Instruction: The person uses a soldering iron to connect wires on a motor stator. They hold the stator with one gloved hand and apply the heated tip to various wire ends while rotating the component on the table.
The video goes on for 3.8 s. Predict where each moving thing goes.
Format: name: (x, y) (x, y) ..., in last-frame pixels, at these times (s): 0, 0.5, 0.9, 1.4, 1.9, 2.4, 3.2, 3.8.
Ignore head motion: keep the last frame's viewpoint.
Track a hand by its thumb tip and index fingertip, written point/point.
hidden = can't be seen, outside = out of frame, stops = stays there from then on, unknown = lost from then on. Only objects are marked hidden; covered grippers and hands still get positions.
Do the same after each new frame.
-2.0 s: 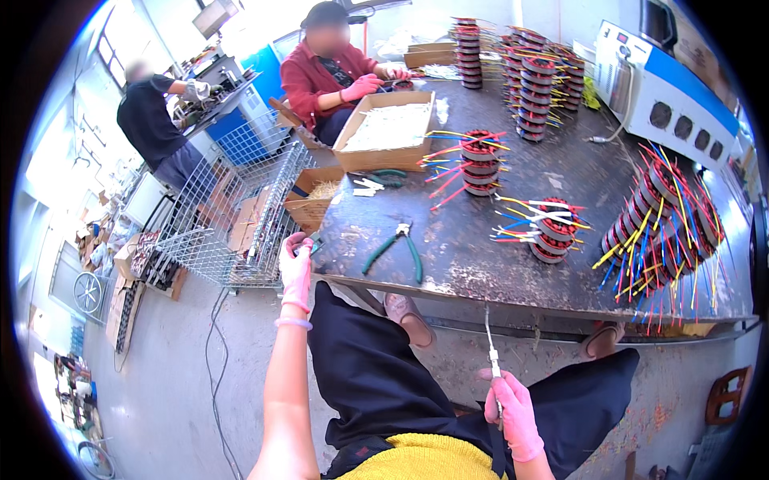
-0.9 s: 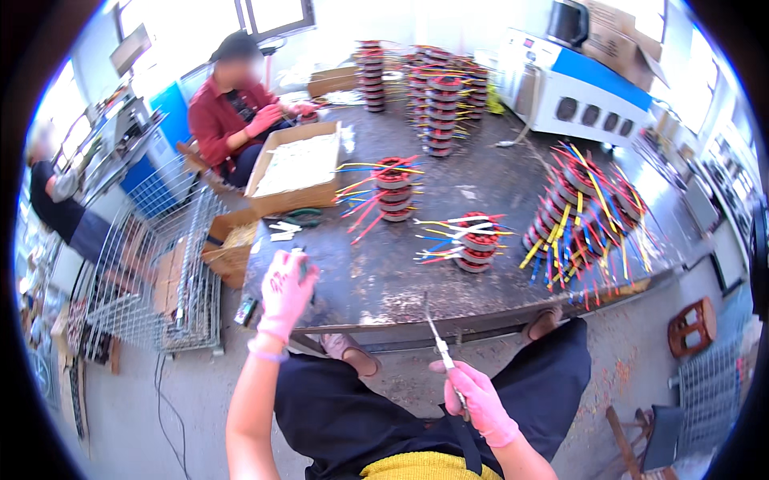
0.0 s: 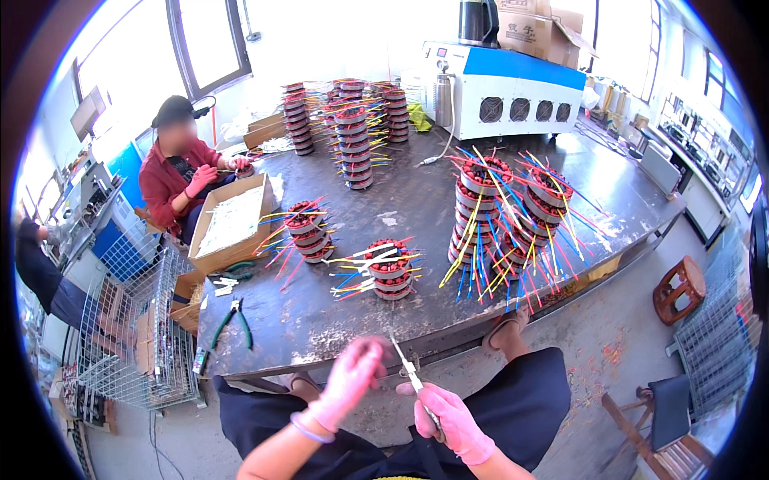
soldering torch with white handle: (413, 377) (446, 363) (439, 384) (404, 411) (395, 411) (388, 410) stops
motor stator with red coils and colored wires: (389, 258) (387, 256) (325, 333) stops
left hand: (379, 344)/(384, 346) (393, 282)/(383, 231) (337, 363)/(328, 306) (332, 366)/(323, 311) stops
right hand: (423, 391)/(401, 392) (453, 380)/(434, 378) (446, 399)/(433, 399) (410, 423)/(396, 424) (401, 425)/(390, 422) (393, 424)/(382, 424) stops

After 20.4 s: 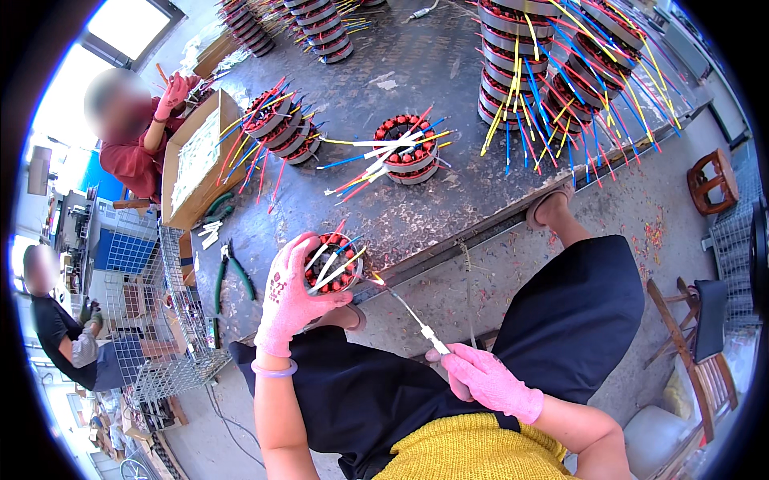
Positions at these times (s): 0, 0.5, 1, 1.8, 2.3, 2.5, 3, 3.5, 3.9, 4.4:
left hand: (345, 297)/(317, 243) (344, 296)/(317, 241) (337, 305)/(332, 241) stops

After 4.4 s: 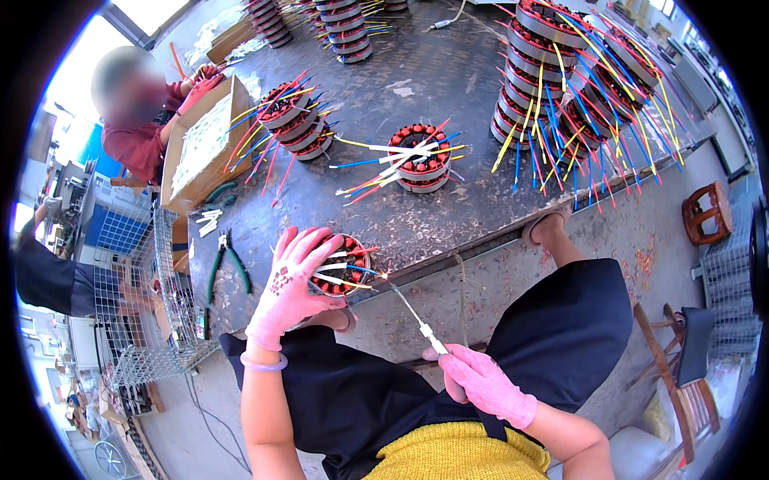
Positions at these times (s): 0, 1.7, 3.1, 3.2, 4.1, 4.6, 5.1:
soldering torch with white handle: (430, 336) (430, 335) (462, 312) (462, 311) (455, 319) stops
motor stator with red coils and colored wires: (340, 265) hidden (316, 285) (315, 288) (311, 293) (313, 290) (322, 289)
right hand: (444, 360)/(426, 360) (443, 358)/(425, 358) (477, 337)/(455, 336) (478, 337)/(455, 336) (471, 343)/(451, 344) (466, 344)/(450, 344) (464, 348)/(446, 345)

